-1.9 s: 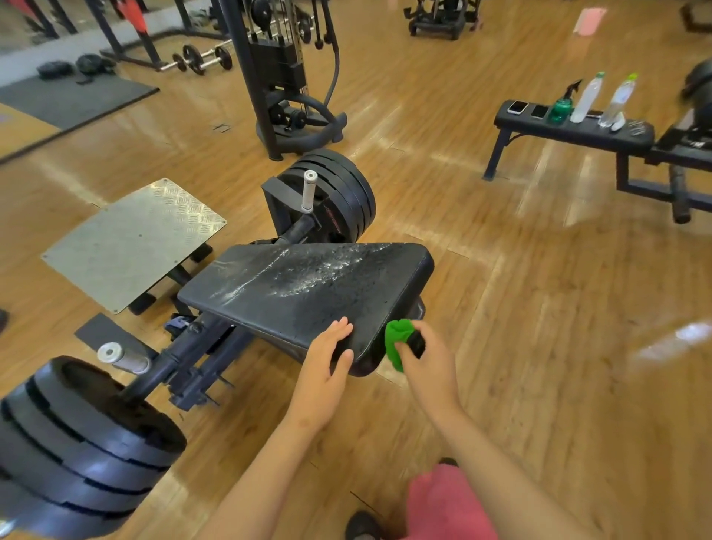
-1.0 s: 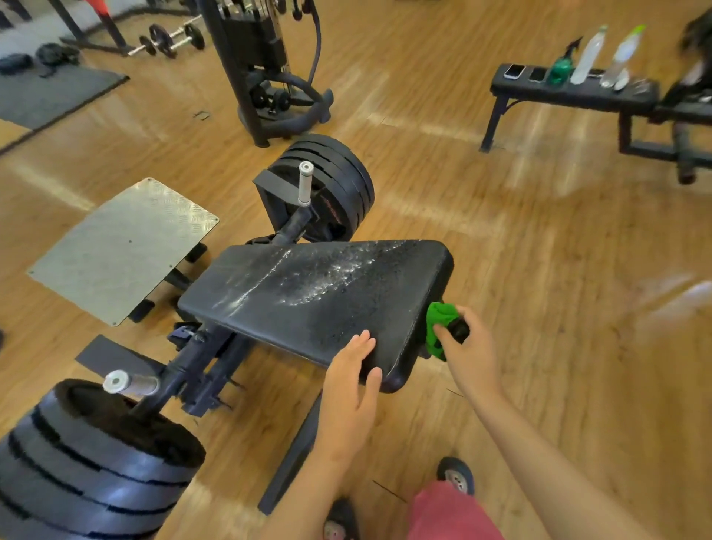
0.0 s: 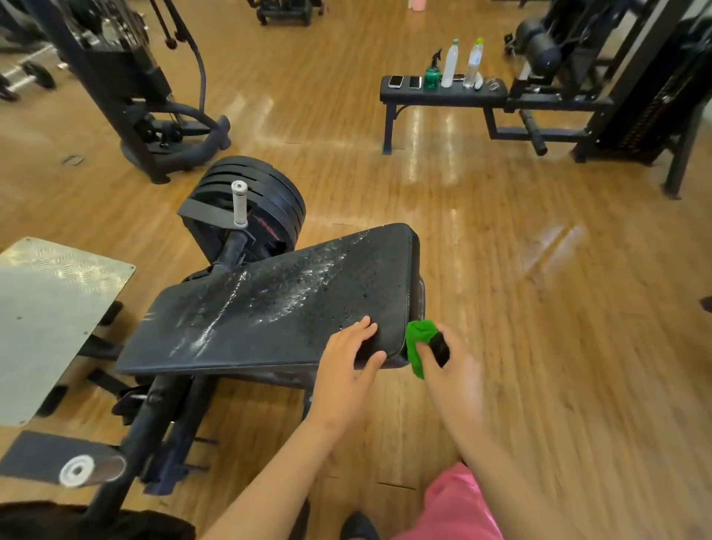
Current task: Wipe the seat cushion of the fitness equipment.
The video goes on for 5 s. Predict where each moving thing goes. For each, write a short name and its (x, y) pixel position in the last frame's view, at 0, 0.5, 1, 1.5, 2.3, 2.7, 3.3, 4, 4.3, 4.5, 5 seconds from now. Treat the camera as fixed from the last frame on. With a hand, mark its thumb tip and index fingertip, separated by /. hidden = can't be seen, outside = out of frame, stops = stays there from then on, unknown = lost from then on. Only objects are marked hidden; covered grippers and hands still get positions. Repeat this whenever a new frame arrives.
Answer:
folded green cleaning cloth: (422, 345) (428, 313) (429, 245) (418, 223) (391, 229) (389, 234) (394, 235) (378, 242) (350, 247) (335, 249) (353, 242)
left hand: (381, 350)/(374, 322) (384, 337)/(378, 323) (425, 301)/(401, 289) (394, 235)/(372, 232) (389, 225)/(381, 237) (382, 235)/(380, 231) (384, 224)/(379, 232) stops
right hand: (418, 343)/(418, 323) (425, 313)/(421, 297) (427, 242)/(420, 234) (408, 219)/(405, 213) (381, 227)/(375, 228) (379, 234)/(375, 232) (385, 234)/(381, 235) (370, 238)/(366, 243) (343, 244)/(340, 247) (330, 245)/(327, 251) (345, 238)/(342, 242)

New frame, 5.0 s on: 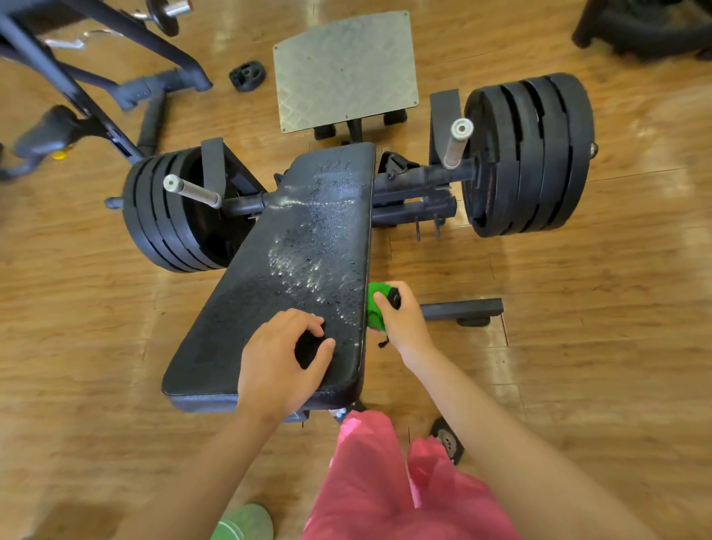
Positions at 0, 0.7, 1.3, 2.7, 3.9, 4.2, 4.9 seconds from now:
folded green cleaning cloth: (380, 305) (382, 324) (381, 256) (381, 246) (382, 201) (382, 217) (382, 192)
left hand: (328, 340)/(323, 337) (321, 325)/(312, 308) (339, 240)/(335, 222) (357, 213)/(357, 211) (345, 181)/(345, 179) (352, 184)/(348, 188) (354, 181)/(349, 187)
right hand: (378, 293)/(377, 290) (378, 311)/(376, 302) (379, 246)/(380, 242) (375, 242)/(375, 230) (378, 197)/(379, 191) (376, 213)/(377, 206) (378, 186)/(379, 182)

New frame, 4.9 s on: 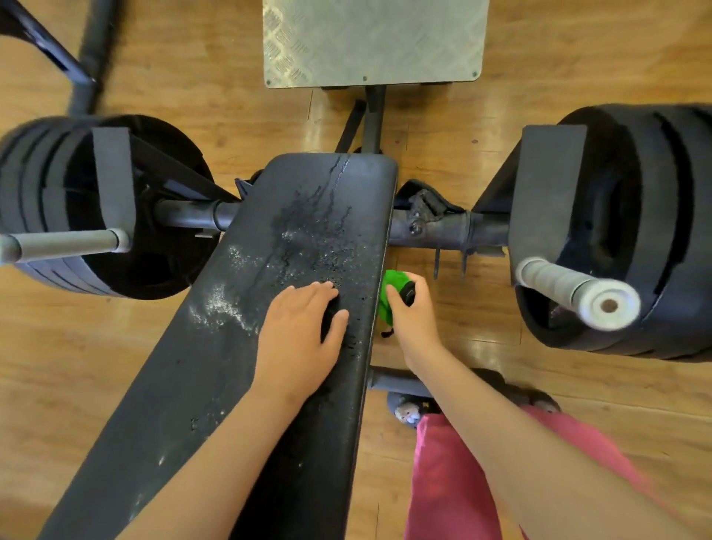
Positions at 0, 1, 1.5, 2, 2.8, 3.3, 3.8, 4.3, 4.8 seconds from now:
folded green cleaning cloth: (394, 295) (396, 285) (401, 247) (407, 247) (411, 202) (411, 186) (411, 198) (400, 151) (349, 147)
left hand: (342, 310)/(334, 295) (344, 260)/(344, 262) (363, 221)/(364, 212) (371, 205)/(371, 200) (374, 189)/(374, 190) (372, 198)/(374, 190) (369, 175)/(368, 164) (337, 163)/(333, 153) (298, 164)/(280, 154)
right hand: (389, 283)/(393, 272) (389, 277)/(392, 262) (394, 240)/(395, 228) (400, 239)/(400, 227) (405, 192)/(406, 190) (407, 177)/(413, 178) (405, 189)/(410, 183) (392, 145)/(389, 141) (338, 145)/(334, 146)

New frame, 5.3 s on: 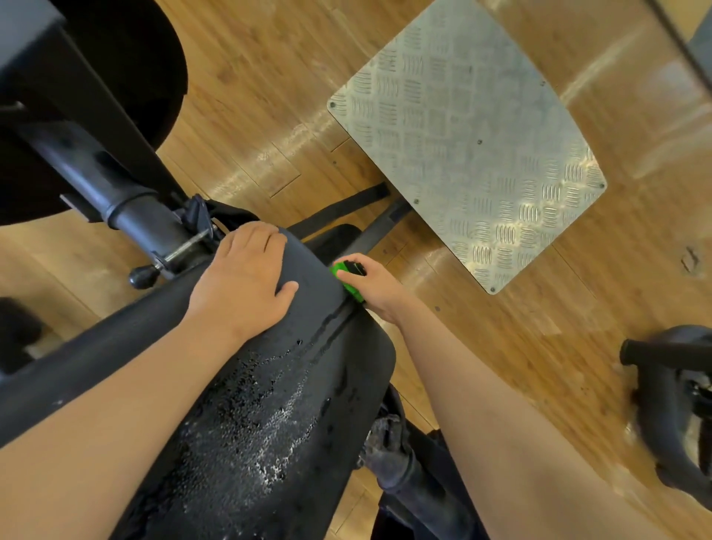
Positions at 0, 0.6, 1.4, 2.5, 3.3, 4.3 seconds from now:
folded green cleaning cloth: (349, 278) (361, 292) outside hidden hidden hidden
left hand: (296, 282)/(279, 235) (300, 284)/(279, 229) outside unknown
right hand: (332, 271)/(329, 268) (347, 284)/(344, 284) outside unknown

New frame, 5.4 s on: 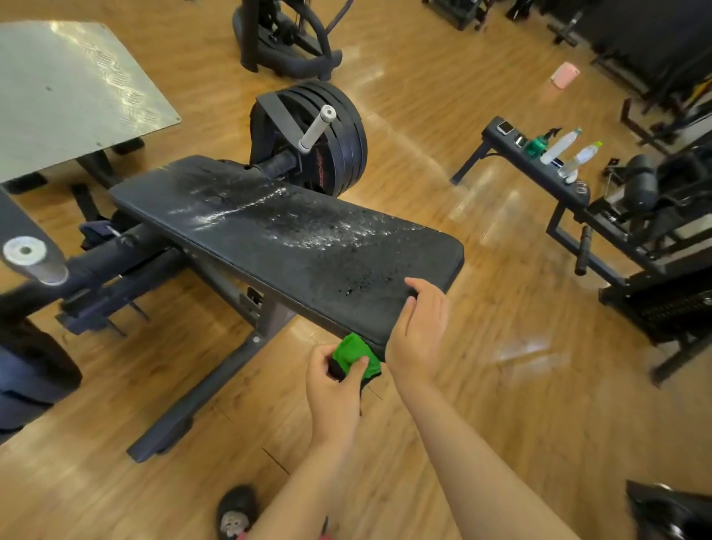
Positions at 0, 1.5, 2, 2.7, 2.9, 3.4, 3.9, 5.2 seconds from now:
folded green cleaning cloth: (355, 359) (331, 343) (341, 349) (313, 331) (291, 319) (282, 317) (276, 310) (258, 297)
left hand: (366, 358)/(353, 352) (336, 339)/(328, 331) (345, 343)/(339, 332) (319, 327)/(310, 317) (300, 319)/(293, 306) (289, 313)/(282, 302) (279, 305)/(272, 294) (263, 295)/(253, 287)
right hand: (416, 299)/(406, 281) (405, 311)/(404, 293) (407, 317)/(399, 298) (406, 319)/(395, 302) stops

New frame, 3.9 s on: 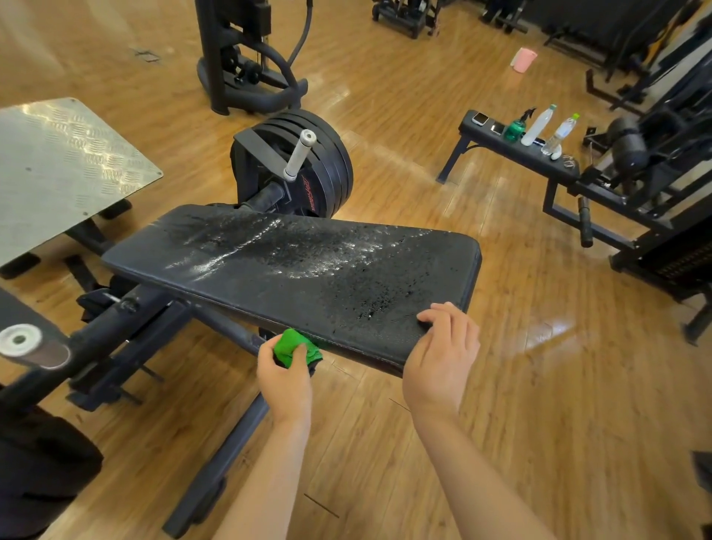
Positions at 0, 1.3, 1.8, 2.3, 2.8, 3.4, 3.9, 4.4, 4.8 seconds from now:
folded green cleaning cloth: (296, 350) (274, 338) (242, 327) (240, 327) (196, 311) (190, 310) (221, 319) (192, 308) (201, 312)
left hand: (298, 343)/(289, 333) (278, 336)/(267, 329) (246, 328)/(237, 318) (242, 322)/(233, 315) (198, 310)/(188, 305) (186, 305)/(182, 300) (221, 316)/(215, 307) (190, 307)/(187, 298) (199, 308)/(194, 303)
right hand: (440, 333)/(421, 317) (440, 334)/(421, 319) (333, 324)/(326, 313) (279, 299)/(288, 299) stops

